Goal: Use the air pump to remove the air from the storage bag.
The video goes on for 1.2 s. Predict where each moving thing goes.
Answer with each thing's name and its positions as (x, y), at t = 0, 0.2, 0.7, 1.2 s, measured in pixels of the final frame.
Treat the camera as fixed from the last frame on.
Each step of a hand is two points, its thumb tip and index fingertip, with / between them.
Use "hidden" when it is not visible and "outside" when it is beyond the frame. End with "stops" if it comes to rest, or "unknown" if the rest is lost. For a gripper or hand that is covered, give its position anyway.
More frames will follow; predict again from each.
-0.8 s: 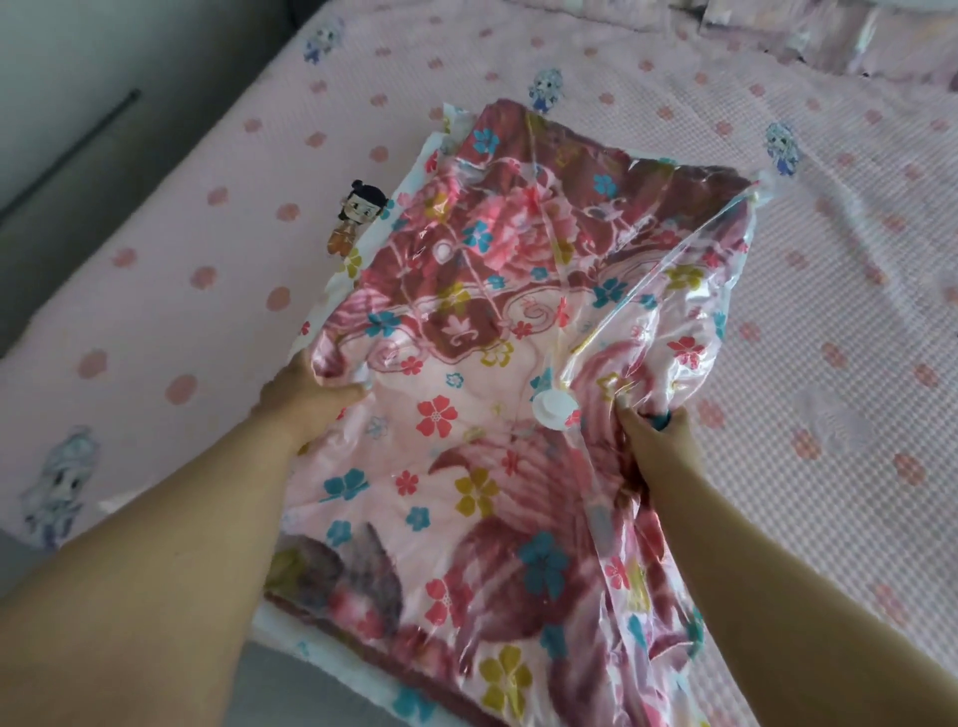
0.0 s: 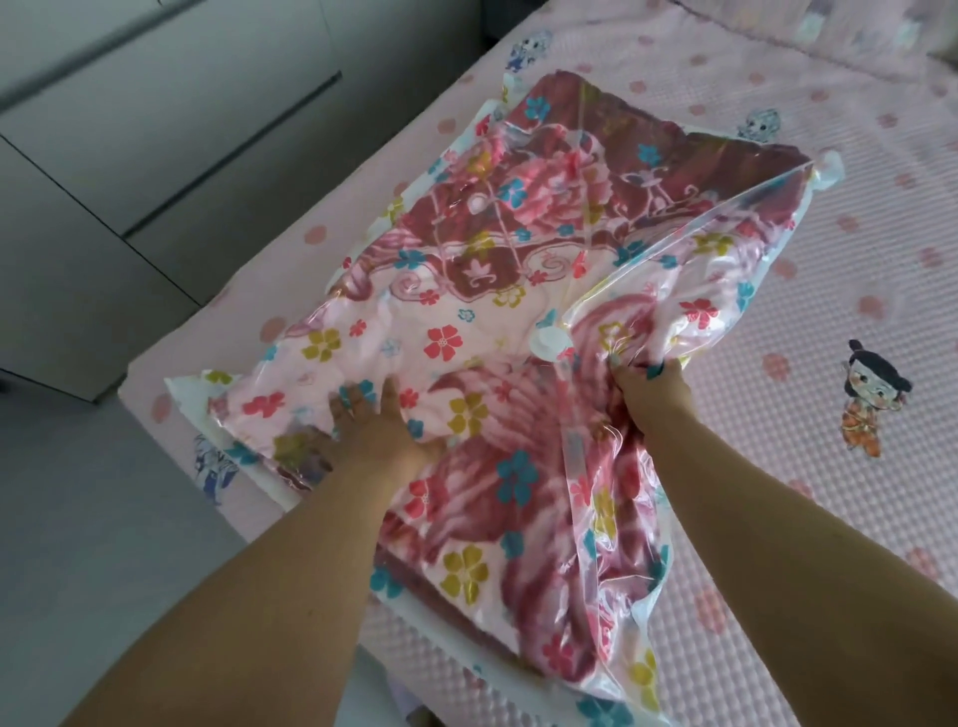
floral vacuum storage bag with blanket inside: (497, 354) (441, 333) (392, 314) (400, 312)
left hand: (452, 434)/(384, 369) (396, 415)/(329, 356) (345, 389)/(285, 330) (353, 391)/(291, 337)
right hand: (614, 357)/(645, 370) (552, 337)/(585, 350) (509, 323)/(549, 333) (513, 315)/(554, 328)

